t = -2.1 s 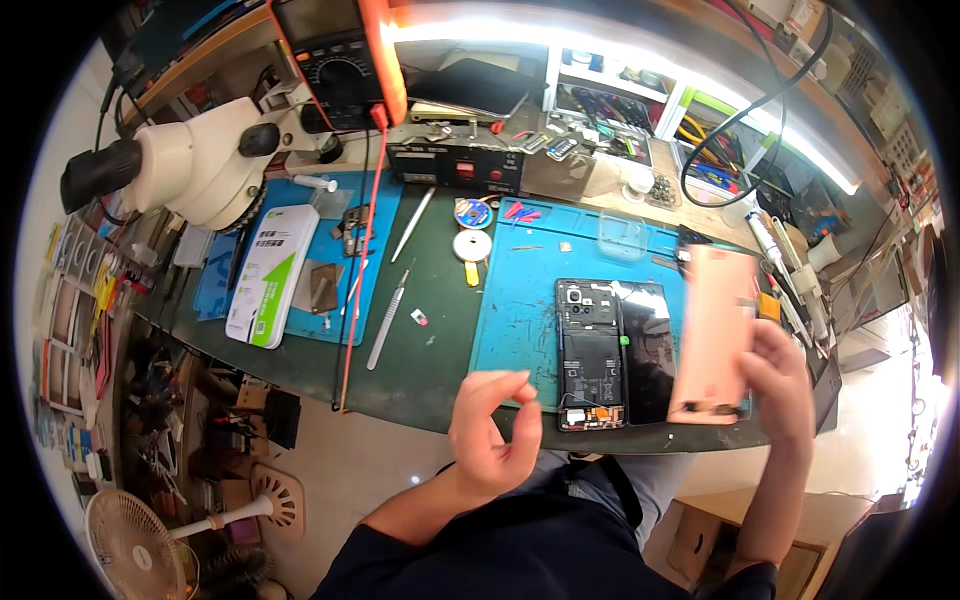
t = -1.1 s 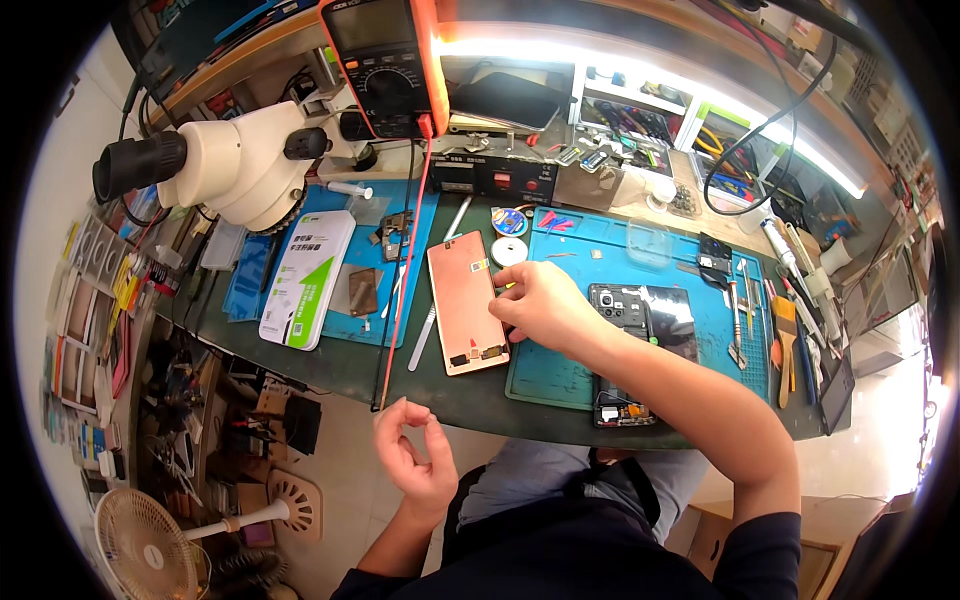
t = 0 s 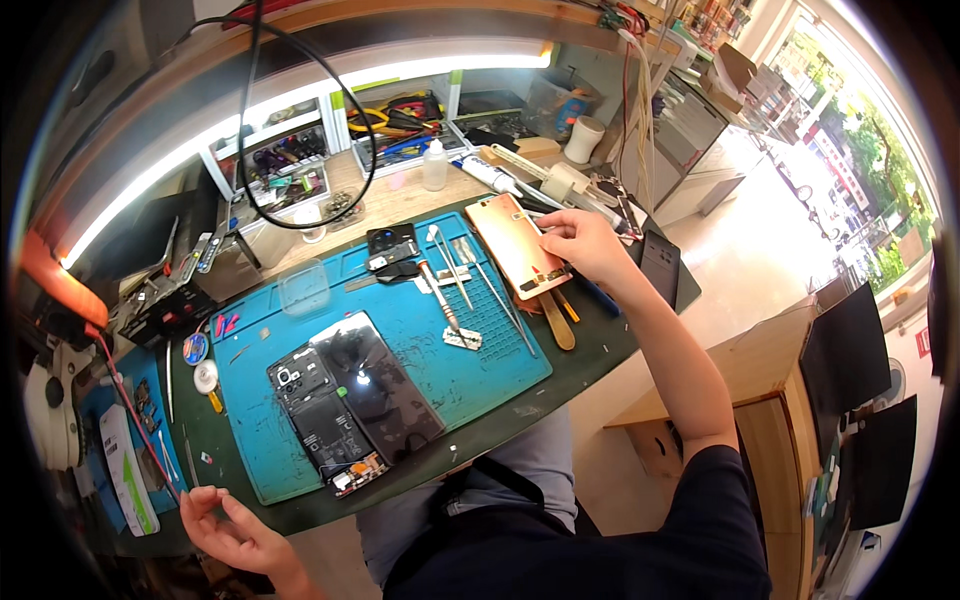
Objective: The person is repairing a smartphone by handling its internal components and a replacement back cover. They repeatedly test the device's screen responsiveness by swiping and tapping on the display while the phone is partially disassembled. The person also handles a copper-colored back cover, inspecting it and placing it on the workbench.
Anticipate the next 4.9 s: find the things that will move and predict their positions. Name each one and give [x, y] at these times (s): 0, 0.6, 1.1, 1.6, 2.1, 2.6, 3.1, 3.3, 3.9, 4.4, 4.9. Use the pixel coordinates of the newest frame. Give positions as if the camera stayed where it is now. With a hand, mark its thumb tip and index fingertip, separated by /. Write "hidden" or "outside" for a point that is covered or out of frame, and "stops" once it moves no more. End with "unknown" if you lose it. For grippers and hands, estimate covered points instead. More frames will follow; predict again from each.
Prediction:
left hand: [220, 502]/[180, 490] [208, 482]/[179, 461] [195, 375]/[187, 350] [381, 489]/[364, 468] [371, 478]/[374, 465] [371, 479]/[371, 466] [404, 470]/[369, 428] [406, 464]/[368, 422] [409, 462]/[351, 417] unknown
right hand: [540, 242]/[536, 229] [463, 254]/[432, 224] [383, 290]/[358, 269] [379, 288]/[355, 276] [377, 285]/[354, 270] [377, 300]/[369, 291] [337, 318]/[344, 307] [339, 319]/[348, 306] [339, 307]/[361, 294] stops

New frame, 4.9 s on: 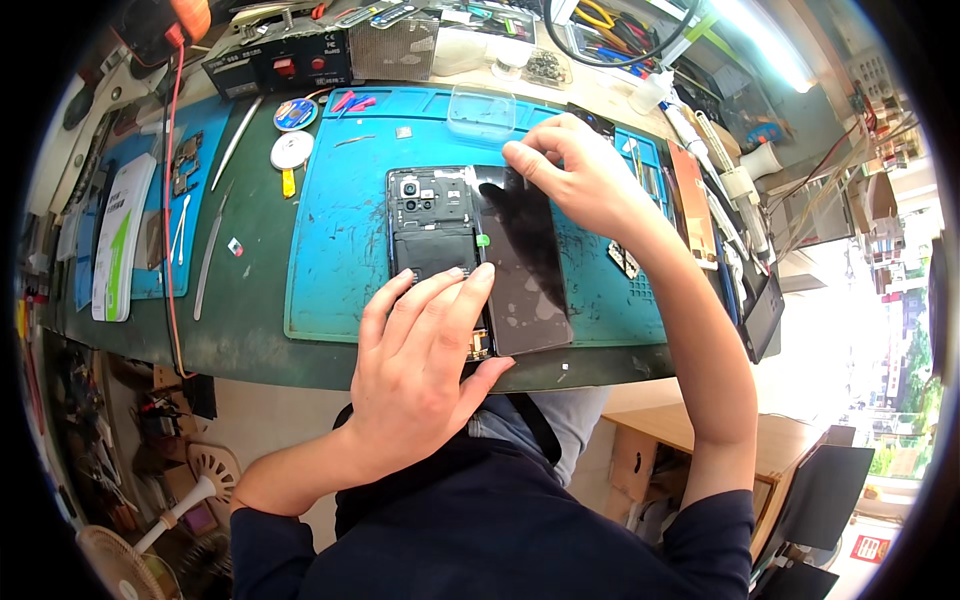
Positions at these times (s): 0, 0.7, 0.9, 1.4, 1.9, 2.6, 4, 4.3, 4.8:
left hand: [492, 361]/[487, 272] [483, 361]/[480, 275] [480, 364]/[473, 278] [484, 375]/[469, 286] [369, 327]/[335, 268] [384, 325]/[351, 263] [395, 319]/[373, 286] [405, 291]/[374, 270] [394, 286]/[366, 272]
right hand: [505, 155]/[524, 157] [572, 143]/[559, 132] [565, 170]/[548, 144] [569, 182]/[549, 150] [596, 177]/[586, 148] [545, 294]/[512, 260] [569, 239]/[543, 201] [584, 196]/[574, 168] [624, 152]/[618, 132]

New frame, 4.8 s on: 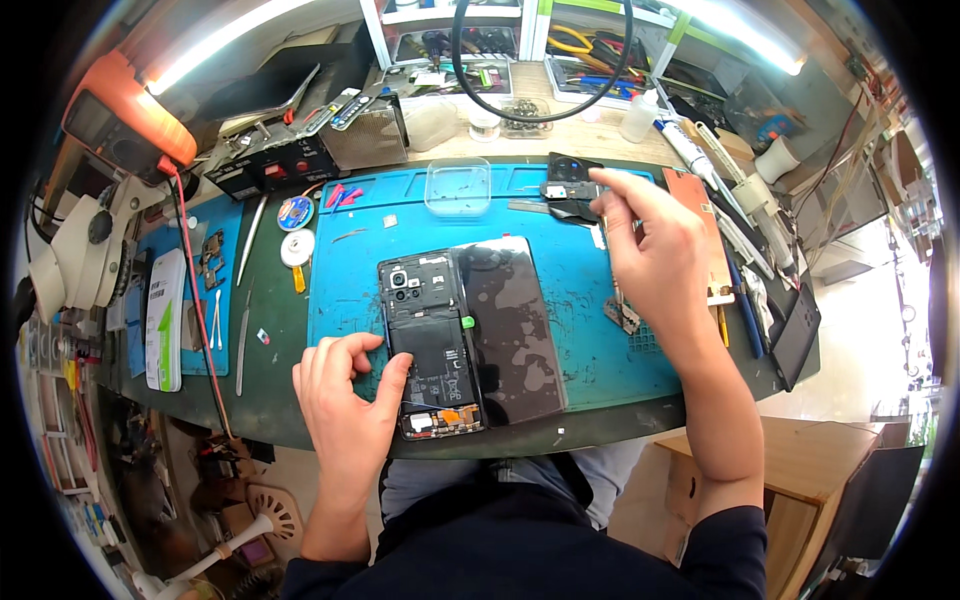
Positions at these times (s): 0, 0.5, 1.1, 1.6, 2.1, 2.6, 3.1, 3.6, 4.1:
right hand: [609, 199]/[599, 178] [604, 238]/[611, 209] [570, 244]/[569, 233] stops

